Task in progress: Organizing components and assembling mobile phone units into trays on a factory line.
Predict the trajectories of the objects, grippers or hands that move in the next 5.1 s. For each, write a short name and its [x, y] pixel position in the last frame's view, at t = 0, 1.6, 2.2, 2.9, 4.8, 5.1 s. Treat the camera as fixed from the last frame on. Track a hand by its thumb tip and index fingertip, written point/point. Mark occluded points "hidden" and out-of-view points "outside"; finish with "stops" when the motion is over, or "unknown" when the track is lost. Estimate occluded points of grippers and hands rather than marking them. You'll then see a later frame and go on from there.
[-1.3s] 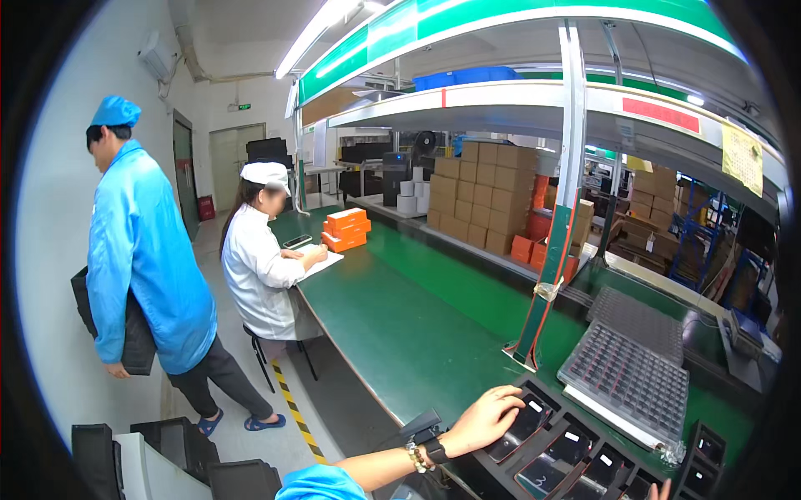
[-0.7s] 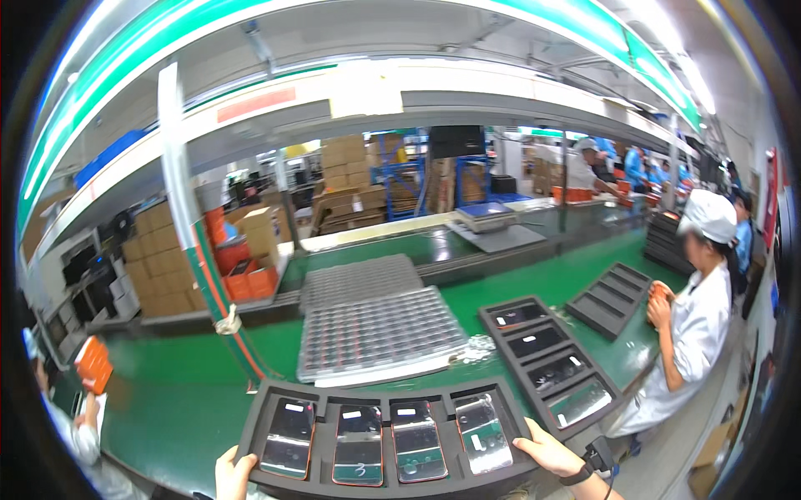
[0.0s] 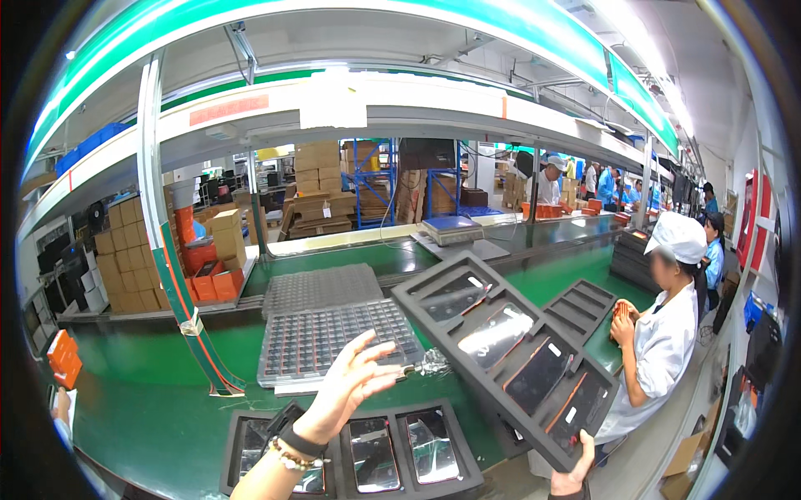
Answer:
black foam tray loaded with four phones: [513, 352] [497, 368] stops
orange-edged phone: [254, 444] [253, 427] hidden hidden hidden hidden
left hand: [366, 364]/[366, 336] [277, 443]/[255, 424] [332, 454]/[300, 427] [326, 439]/[301, 432] [314, 429]/[301, 423] [334, 442]/[313, 425]
right hand: [585, 432]/[576, 423] [453, 467]/[446, 450] [456, 467]/[448, 452] [456, 471]/[447, 456] [448, 453]/[440, 450] [446, 461]/[438, 456]

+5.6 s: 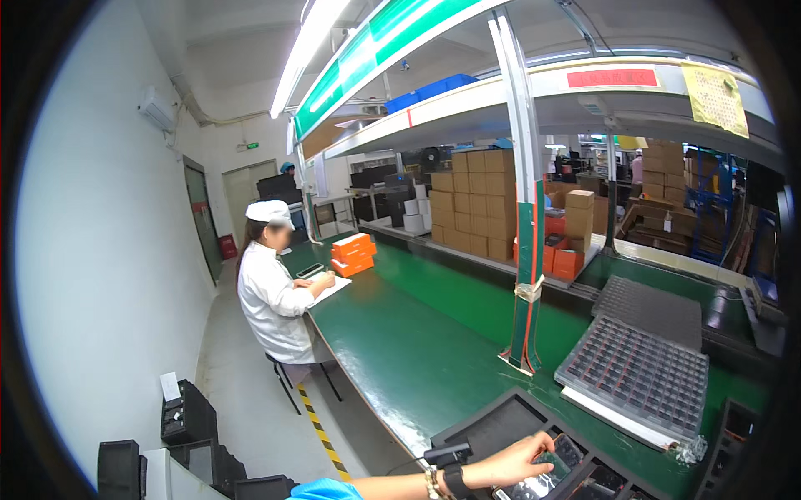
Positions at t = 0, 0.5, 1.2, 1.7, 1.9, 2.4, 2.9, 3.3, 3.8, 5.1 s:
orange-edged phone: hidden [538, 471] outside outside outside outside outside outside outside [603, 475]
left hand: [550, 468]/[555, 443] [547, 468]/[549, 461] [590, 499]/[590, 484] [589, 496]/[592, 478] [590, 495]/[591, 468] outside outside outside [591, 499]/outside [578, 497]/[613, 464]

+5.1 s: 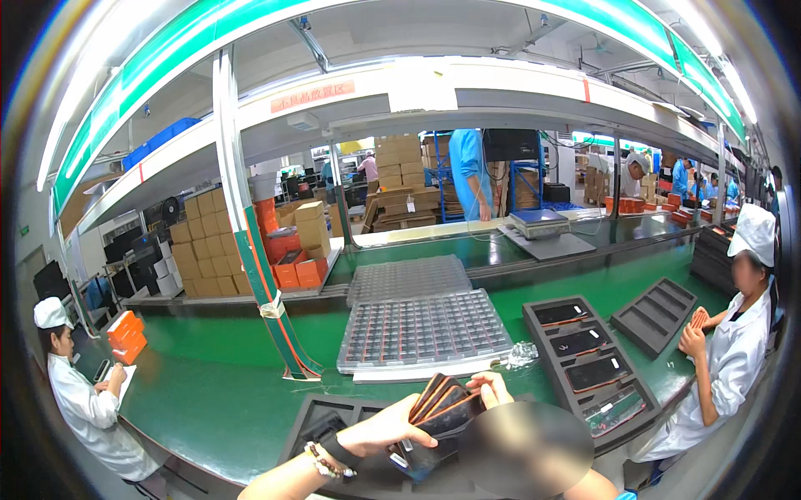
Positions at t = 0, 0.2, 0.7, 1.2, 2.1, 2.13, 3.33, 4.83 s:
orange-edged phone: [441, 419] [440, 430] [440, 432] [437, 427] [430, 438] [430, 438] [439, 433] hidden
left hand: [434, 445]/[442, 406] [418, 448]/[435, 413] [441, 449]/[444, 416] [424, 421]/[425, 415] [413, 453]/[436, 424] [414, 452]/[437, 424] [421, 453]/[439, 429] [438, 448]/[451, 427]
right hand: [484, 387]/[477, 380] [471, 397]/[449, 397] [461, 418]/[445, 412] [463, 415]/[453, 424] [458, 424]/[448, 419] [459, 423]/[447, 416] [416, 354]/[415, 350] [426, 346]/[427, 343]

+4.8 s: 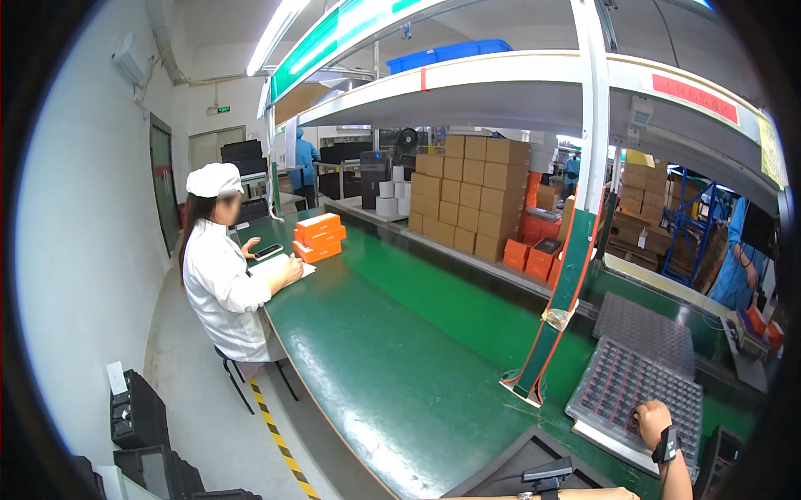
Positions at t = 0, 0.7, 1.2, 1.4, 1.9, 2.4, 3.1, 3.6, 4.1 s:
left hand: outside outside outside outside outside outside outside/[643, 498] outside/[655, 487] outside
right hand: [636, 420]/[640, 417] [643, 406]/[644, 405] [639, 406]/[639, 400] [635, 407]/[637, 403] [636, 406]/[637, 403] [635, 399]/[636, 399] [660, 431]/[656, 435] unknown

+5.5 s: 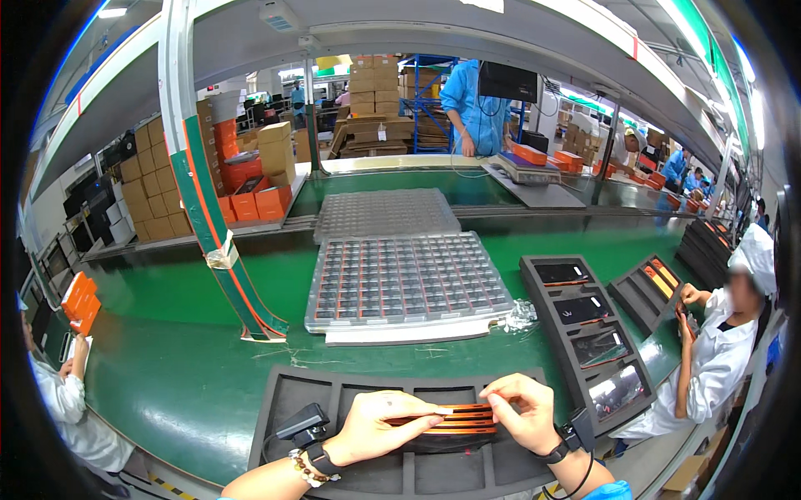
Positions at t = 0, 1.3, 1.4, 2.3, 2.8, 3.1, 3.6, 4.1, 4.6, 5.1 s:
orange-edged phone: [456, 422] [471, 415] [470, 412] [446, 429] [450, 426] [448, 429] [455, 421] stops
left hand: [434, 421]/[442, 409] [450, 413]/[451, 400] [451, 413]/[451, 400] [435, 418]/[443, 406] [435, 416]/[443, 403] [436, 419]/[442, 407] [434, 412]/[434, 402] [435, 416]/[436, 406] [438, 416]/[440, 405] [438, 424]/[443, 415]
right hand: [493, 396]/[491, 394] [497, 401]/[494, 392] [497, 401]/[494, 391] [450, 419]/[447, 405] [470, 409]/[476, 403] [459, 414]/[464, 408] [484, 405]/[490, 396] [482, 411]/[486, 404] [490, 413]/[485, 414] [477, 415]/[483, 407]

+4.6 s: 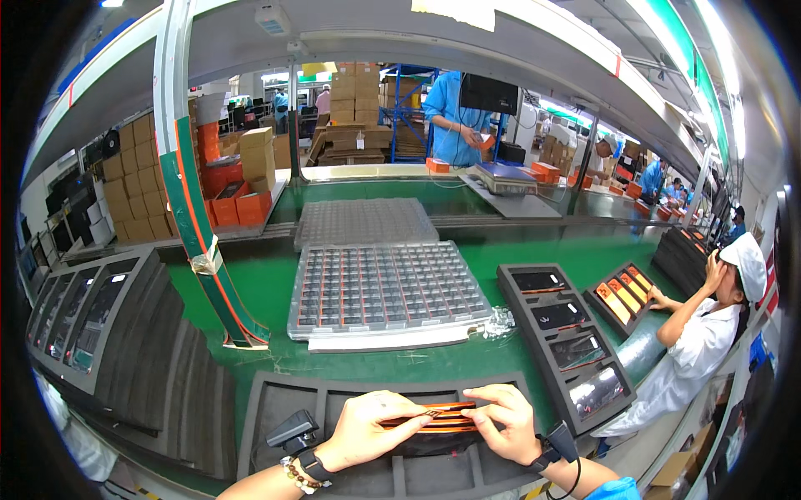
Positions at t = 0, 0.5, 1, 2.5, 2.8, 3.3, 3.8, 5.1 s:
orange-edged phone: [442, 424] [442, 425] [444, 424] [451, 425] [450, 423] [444, 413] [388, 393] [292, 416]
left hand: [424, 420]/[425, 409] [425, 428]/[429, 419] [422, 427]/[427, 418] [433, 433]/[437, 423] [428, 431]/[431, 419] [425, 426]/[433, 398] [401, 408]/[376, 390] [274, 411]/[273, 404]
right hand: [474, 415]/[469, 416] [463, 417]/[468, 409] [468, 422]/[470, 413] [479, 430]/[483, 422] [479, 435]/[480, 423] [480, 435]/[479, 429] [466, 423]/[459, 397] [490, 422]/[499, 387]

